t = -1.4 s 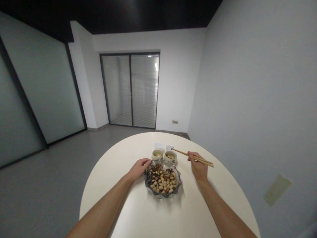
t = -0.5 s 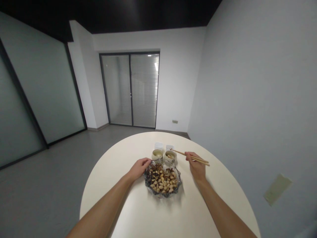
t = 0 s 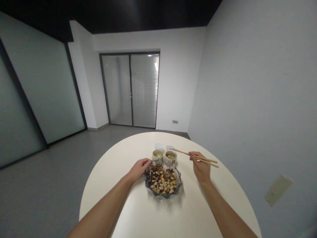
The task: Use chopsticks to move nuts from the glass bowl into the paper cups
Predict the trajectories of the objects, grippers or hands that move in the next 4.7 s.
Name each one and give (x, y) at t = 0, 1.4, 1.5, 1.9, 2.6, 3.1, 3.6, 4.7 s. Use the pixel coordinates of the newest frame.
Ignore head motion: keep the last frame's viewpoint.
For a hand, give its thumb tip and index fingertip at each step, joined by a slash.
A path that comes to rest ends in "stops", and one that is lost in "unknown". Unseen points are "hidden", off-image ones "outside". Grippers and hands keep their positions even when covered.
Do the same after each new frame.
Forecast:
pair of wooden chopsticks: (195, 156) (193, 164) (193, 164) (193, 162) (192, 163) (191, 161) (190, 161) (184, 157)
right hand: (191, 152)/(189, 156) (193, 156)/(188, 165) (194, 155)/(189, 164) (190, 156)/(187, 165) (190, 155)/(186, 163) (193, 154)/(187, 161) (190, 154)/(185, 161) (183, 152)/(179, 156)

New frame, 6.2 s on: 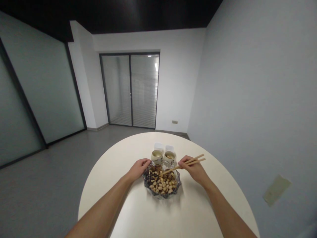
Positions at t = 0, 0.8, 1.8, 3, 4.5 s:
pair of wooden chopsticks: (183, 165) (183, 167) (187, 162) (193, 159) (184, 165)
right hand: (178, 162)/(180, 165) (179, 163)/(181, 165) (185, 156)/(185, 157) (187, 156)/(186, 156) (181, 159)/(182, 161)

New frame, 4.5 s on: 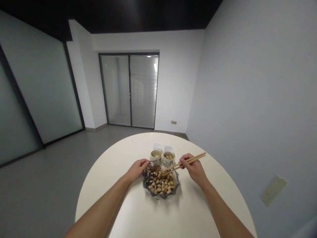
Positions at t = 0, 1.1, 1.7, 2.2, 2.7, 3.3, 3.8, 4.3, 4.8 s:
pair of wooden chopsticks: (183, 165) (182, 165) (181, 166) (182, 168) (184, 165) (193, 158) (191, 159) stops
small tan nut: hidden hidden hidden hidden (159, 173) (168, 156) (169, 157) hidden hidden
right hand: (180, 159)/(181, 161) (178, 160)/(178, 160) (177, 162)/(177, 162) (181, 158)/(179, 166) (186, 155)/(182, 164) (195, 151)/(189, 156) (191, 151)/(187, 156) (191, 151)/(187, 156) (192, 152)/(186, 159)

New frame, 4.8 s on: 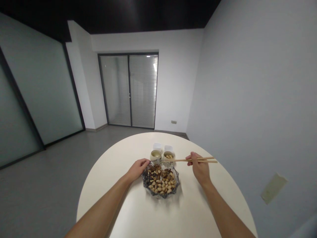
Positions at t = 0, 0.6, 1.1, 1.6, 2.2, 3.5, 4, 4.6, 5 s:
pair of wooden chopsticks: (190, 160) (182, 164) (181, 165) (182, 164) (186, 161) (180, 161) (179, 161) (181, 164) (177, 167)
right hand: (191, 152)/(186, 159) (182, 156)/(178, 163) (180, 157)/(177, 164) (182, 156)/(178, 163) (187, 154)/(183, 161) (181, 157)/(176, 161) (178, 157)/(174, 161) (184, 156)/(178, 163) (179, 158)/(175, 166)

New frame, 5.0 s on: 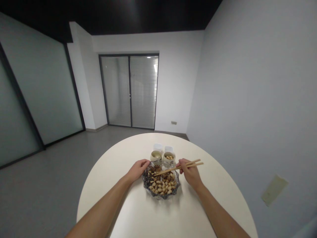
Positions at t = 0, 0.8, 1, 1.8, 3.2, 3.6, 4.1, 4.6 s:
pair of wooden chopsticks: (178, 168) (178, 167) (179, 167) (183, 158) (168, 142) (170, 141) (173, 145) (172, 149)
right hand: (180, 159)/(176, 167) (180, 159)/(176, 166) (181, 158)/(177, 165) (184, 151)/(180, 158) (167, 136)/(165, 142) (170, 134)/(167, 142) (173, 139)/(170, 145) (170, 147)/(169, 150)

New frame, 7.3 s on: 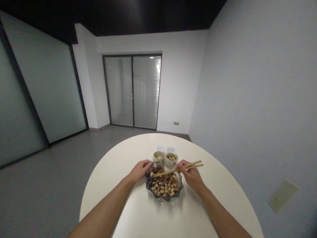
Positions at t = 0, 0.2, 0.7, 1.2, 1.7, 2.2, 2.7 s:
pair of wooden chopsticks: (177, 170) (178, 169) (179, 169) (179, 169) (183, 166) (182, 167) (180, 168)
right hand: (178, 163)/(176, 170) (178, 163)/(176, 169) (179, 162)/(177, 169) (180, 161)/(179, 169) (184, 158)/(181, 166) (182, 161)/(179, 167) (180, 162)/(178, 169)

